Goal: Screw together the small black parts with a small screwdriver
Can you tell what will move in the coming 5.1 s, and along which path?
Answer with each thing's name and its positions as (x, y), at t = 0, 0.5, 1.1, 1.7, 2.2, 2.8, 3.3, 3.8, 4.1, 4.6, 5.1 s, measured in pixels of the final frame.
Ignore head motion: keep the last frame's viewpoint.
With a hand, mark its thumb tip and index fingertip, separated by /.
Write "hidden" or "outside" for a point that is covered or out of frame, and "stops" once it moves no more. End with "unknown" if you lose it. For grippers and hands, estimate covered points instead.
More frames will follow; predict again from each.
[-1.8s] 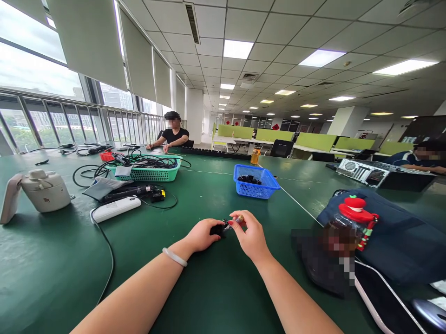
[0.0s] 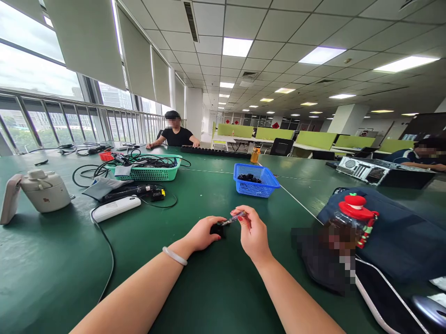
small clear-handled screwdriver: (233, 218) (234, 219) (242, 214) (240, 215) (239, 214) (235, 218) (237, 218) (239, 217) (238, 217) (235, 219) (234, 220)
small black plastic parts assembly: (218, 229) (221, 229) (221, 229) (222, 225) (220, 226) (219, 230) (210, 227) (178, 227) (146, 219) (146, 212) (150, 214)
left hand: (218, 239)/(226, 221) (220, 235)/(230, 221) (206, 224)/(213, 211) (220, 223)/(218, 215) (224, 231)/(224, 216) (224, 234)/(225, 223) (211, 229)/(217, 222) (177, 234)/(185, 222) (148, 224)/(157, 212) (145, 213)/(146, 204) (155, 214)/(153, 209)
right hand: (241, 215)/(235, 210) (234, 217)/(231, 213) (248, 211)/(244, 209) (246, 213)/(241, 210) (245, 213)/(240, 210) (243, 213)/(239, 211) (246, 212)/(243, 209) (247, 214)/(244, 209) (246, 213)/(242, 209) (243, 214)/(238, 210) (241, 215)/(238, 211)

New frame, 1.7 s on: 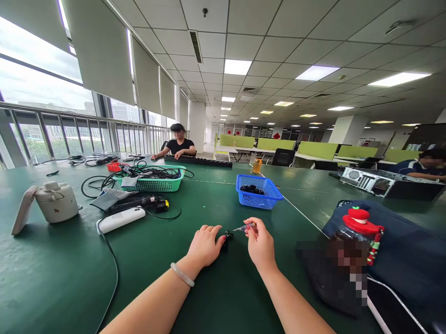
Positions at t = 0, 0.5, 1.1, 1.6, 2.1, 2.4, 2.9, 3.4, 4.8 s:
small black plastic parts assembly: (226, 238) (224, 239) (223, 243) (214, 239) (182, 239) (151, 230) (151, 223) (155, 225) (141, 224)
left hand: (224, 235)/(221, 227) (229, 244)/(228, 228) (229, 248)/(229, 236) (215, 242)/(221, 234) (181, 246)/(189, 234) (153, 235)/(162, 224) (150, 224)/(151, 215) (160, 226)/(158, 220) (142, 217)/(143, 217)

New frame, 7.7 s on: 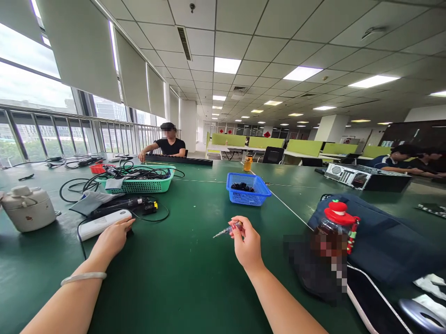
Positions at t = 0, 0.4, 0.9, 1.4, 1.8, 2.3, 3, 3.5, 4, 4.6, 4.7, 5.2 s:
small black plastic parts assembly: (129, 230) (131, 230) (131, 230) (133, 229) (133, 227) (132, 227) (131, 230) (132, 222) (133, 227) (136, 225) (136, 228) (141, 225)
left hand: (127, 227)/(136, 219) (128, 226)/(139, 220) (131, 224)/(136, 225) (133, 223)/(140, 219) (128, 226)/(140, 217) (124, 236)/(136, 220) (112, 242)/(119, 228) (131, 225)/(133, 208) (132, 230)/(135, 212) (136, 226)/(139, 215) (137, 228)/(138, 213) (146, 223)/(143, 207)

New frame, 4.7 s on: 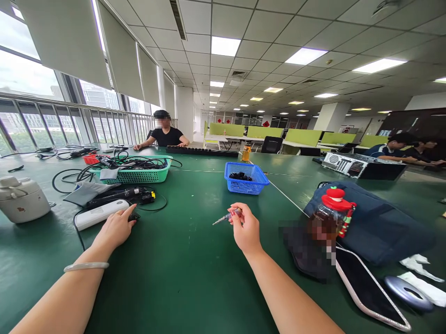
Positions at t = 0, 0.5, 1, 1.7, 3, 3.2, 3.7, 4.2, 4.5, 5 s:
small clear-handled screwdriver: (227, 216) (228, 217) (234, 216) (220, 226) (216, 236) (223, 229) (221, 227) (220, 230) stops
small black plastic parts assembly: (133, 218) (138, 215) (209, 234) stops
left hand: (134, 218)/(135, 204) (142, 213)/(138, 197) (213, 239)/(216, 220) (214, 239)/(218, 230) (214, 237)/(216, 239) (215, 237)/(219, 235) stops
right hand: (234, 212)/(231, 208) (234, 209)/(232, 206) (242, 207)/(241, 206) (221, 223)/(218, 223) (213, 239)/(210, 243) (218, 228)/(217, 235) (221, 225)/(220, 235) (222, 225)/(220, 235) (219, 229)/(218, 241) (219, 229)/(218, 241)

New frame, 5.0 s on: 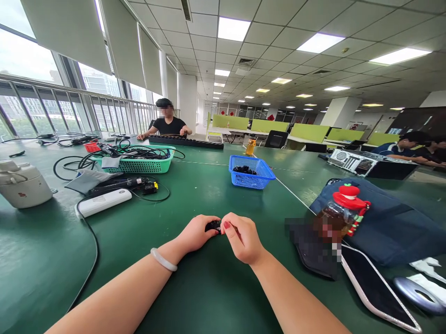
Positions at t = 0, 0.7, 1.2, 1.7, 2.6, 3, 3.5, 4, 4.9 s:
small clear-handled screwdriver: (226, 226) (214, 232) (233, 220) (233, 217) (240, 212) (227, 214) (233, 208) (230, 214) (225, 216)
left hand: (221, 230)/(224, 225) (214, 230)/(221, 219) (218, 231)/(221, 219) (217, 232)/(220, 214) (216, 231)/(219, 210) (217, 234)/(223, 226) (217, 234)/(222, 221) stops
right hand: (226, 222)/(224, 235) (193, 260)/(205, 266) (237, 203)/(236, 223) (245, 200)/(241, 219) (257, 195)/(247, 210) (223, 211)/(224, 213) (235, 203)/(235, 201) (237, 207)/(232, 202) (228, 210)/(222, 205)

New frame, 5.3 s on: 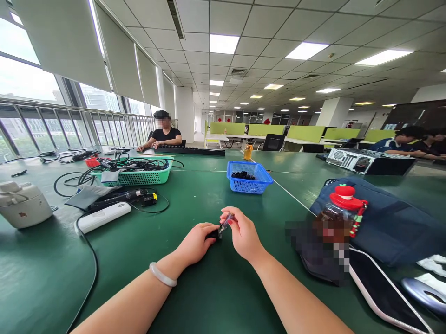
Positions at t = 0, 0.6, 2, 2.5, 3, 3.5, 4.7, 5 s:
small black plastic parts assembly: (214, 235) (213, 236) (212, 232) (212, 238) (205, 231) (136, 222) (119, 219) (120, 220)
left hand: (214, 240)/(223, 229) (214, 241)/(223, 231) (203, 225)/(205, 224) (220, 243)/(221, 231) (207, 233)/(208, 230) (141, 220)/(139, 218) (115, 216)/(123, 208) (119, 218)/(124, 211)
right hand: (231, 218)/(222, 212) (225, 219)/(218, 215) (237, 212)/(234, 210) (229, 216)/(226, 212) (238, 211)/(236, 207) (237, 212)/(234, 209) (232, 215)/(231, 211) (232, 215)/(230, 211)

